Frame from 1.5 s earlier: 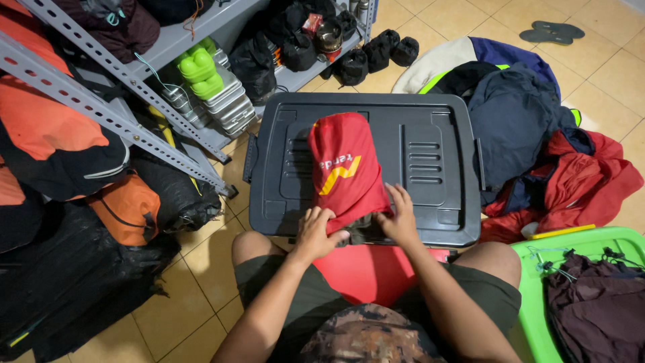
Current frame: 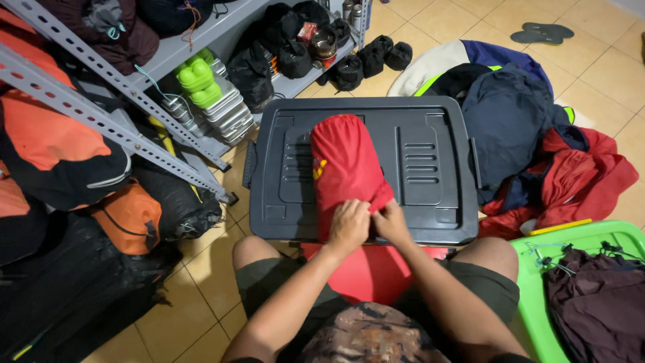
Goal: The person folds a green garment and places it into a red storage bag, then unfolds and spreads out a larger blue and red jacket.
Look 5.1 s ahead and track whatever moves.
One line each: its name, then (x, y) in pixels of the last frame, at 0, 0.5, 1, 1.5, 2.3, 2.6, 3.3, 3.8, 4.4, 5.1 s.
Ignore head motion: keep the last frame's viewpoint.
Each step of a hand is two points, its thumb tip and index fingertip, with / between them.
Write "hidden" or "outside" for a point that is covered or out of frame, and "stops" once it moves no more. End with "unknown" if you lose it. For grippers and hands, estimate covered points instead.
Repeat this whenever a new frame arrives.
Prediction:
red drawstring storage bag: (347, 173) (349, 170) (328, 152) (321, 153) (326, 155) (320, 161) (326, 158) (329, 166) (340, 174) (339, 173)
left hand: (369, 220)/(370, 214) (396, 233)/(388, 199) (341, 193)/(344, 175) (345, 219)/(337, 188) (346, 212)/(342, 176) (380, 208)/(376, 206) (371, 216)/(367, 215) (370, 216)/(369, 212) (419, 228)/(410, 222) (411, 212)/(407, 202)
right hand: (370, 211)/(370, 214) (389, 241)/(388, 243) (444, 220)/(446, 215) (366, 213)/(370, 213) (389, 210)/(387, 225) (401, 203)/(402, 220) (426, 214)/(434, 190) (395, 215)/(391, 217) (410, 193)/(410, 182) (397, 211)/(400, 205)

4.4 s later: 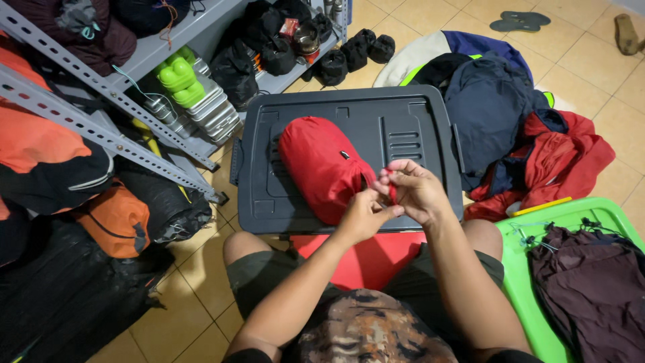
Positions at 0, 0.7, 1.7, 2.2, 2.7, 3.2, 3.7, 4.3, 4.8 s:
red drawstring storage bag: (322, 167) (322, 167) (322, 167) (320, 168) (323, 161) (324, 164) (328, 168) (351, 181) (351, 186)
left hand: (402, 216)/(393, 211) (394, 201)/(389, 192) (380, 200)/(375, 211) (389, 210)/(388, 193) (381, 211)/(380, 200) (366, 211)/(367, 201) (311, 162)/(299, 151) (269, 167)/(277, 167) (296, 167)/(294, 179)
right hand: (391, 182)/(391, 172) (380, 201)/(382, 194) (382, 204)/(384, 204) (388, 194)/(391, 183) (417, 189)/(431, 179) (394, 206)/(402, 186) (352, 201)/(355, 177) (435, 161)/(439, 152) (401, 163)/(394, 160)

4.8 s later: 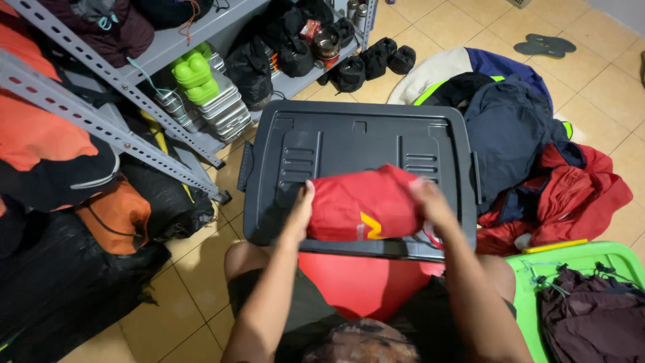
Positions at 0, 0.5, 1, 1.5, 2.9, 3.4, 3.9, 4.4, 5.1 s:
red drawstring storage bag: (365, 206) (358, 207) (364, 209) (359, 199) (380, 223) (383, 219) (365, 195) (247, 106) outside
left hand: (311, 182)/(305, 192) (339, 211)/(317, 185) (326, 187)/(311, 188) (322, 190)/(312, 188) (388, 194)/(392, 195) (376, 197)/(379, 196) (329, 223)/(366, 226) (229, 137)/(244, 131) outside
right hand: (421, 188)/(412, 183) (363, 214)/(374, 183) (397, 207)/(419, 188) (414, 206)/(414, 199) (396, 208)/(397, 206) (369, 217)/(372, 170) (364, 179)/(359, 158) (276, 134)/(279, 109) outside

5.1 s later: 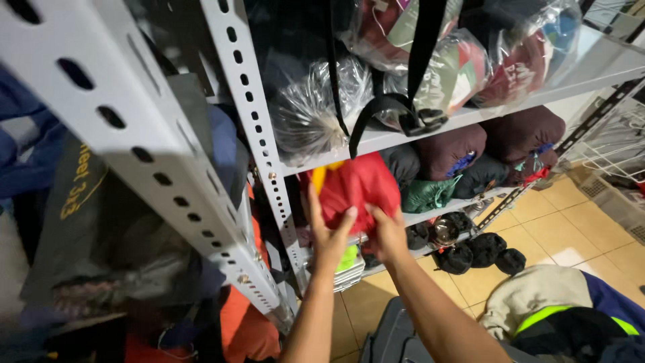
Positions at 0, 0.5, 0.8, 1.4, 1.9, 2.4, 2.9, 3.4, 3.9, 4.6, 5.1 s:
red drawstring storage bag: (351, 192) (343, 182) (333, 176) hidden hidden hidden hidden hidden hidden hidden hidden
left hand: (353, 212)/(314, 189) (333, 184)/(314, 168) (374, 268)/(350, 246) outside outside outside outside outside outside outside outside
right hand: (368, 207)/(381, 200) (360, 206)/(385, 180) (412, 348)/(414, 335) outside outside outside outside outside outside outside outside

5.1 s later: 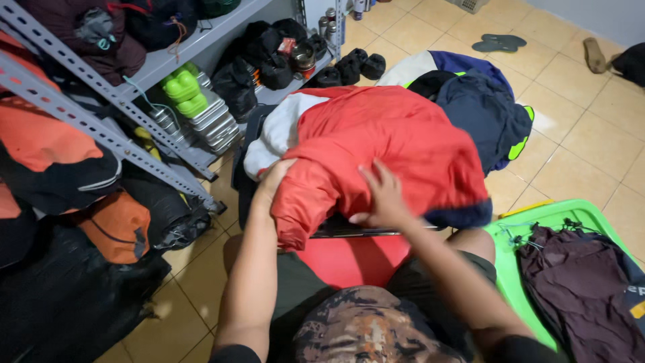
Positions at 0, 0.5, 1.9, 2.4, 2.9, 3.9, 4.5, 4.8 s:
red and navy blue jacket: (373, 156) (358, 160) (358, 159) (353, 154) (355, 159) (346, 164) (361, 171) (358, 172)
left hand: (314, 162)/(307, 161) (277, 164)/(268, 152) (273, 164)/(275, 167) (370, 212)/(357, 164) (336, 165)/(346, 152) (353, 198)/(358, 188) (294, 180)/(298, 177) (297, 183)/(301, 175)
right hand: (358, 220)/(364, 165) (447, 126)/(448, 106) (374, 237)/(379, 225) (371, 204)/(370, 198) (400, 195)/(391, 183) (421, 170)/(421, 135) (379, 218)/(376, 209) (380, 225)/(374, 213)

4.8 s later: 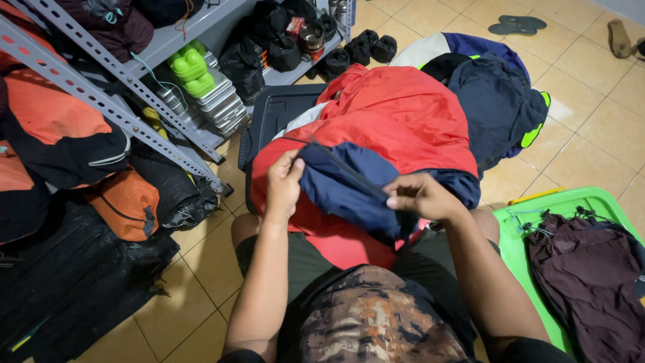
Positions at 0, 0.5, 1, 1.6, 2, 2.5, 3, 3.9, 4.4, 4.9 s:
red and navy blue jacket: (368, 156) (365, 159) (374, 142) (377, 143) (378, 142) (389, 153) (389, 148) (367, 147) (368, 149) (381, 155)
left hand: (306, 165)/(311, 157) (398, 199)/(375, 182) (366, 169)/(363, 174) (323, 167)/(325, 157) (323, 159)/(320, 150) (355, 216)/(338, 192) (246, 160)/(246, 152) (426, 163)/(422, 163) (372, 151)/(371, 152) (360, 143)/(360, 149)
right hand: (389, 208)/(383, 197) (379, 120)/(376, 124) (508, 52)/(499, 47) (580, 82)/(566, 78) (602, 90)/(583, 81) (520, 110)/(529, 90) (572, 173)/(564, 165) (427, 184)/(432, 168) (501, 184)/(507, 176) (586, 143)/(597, 133)

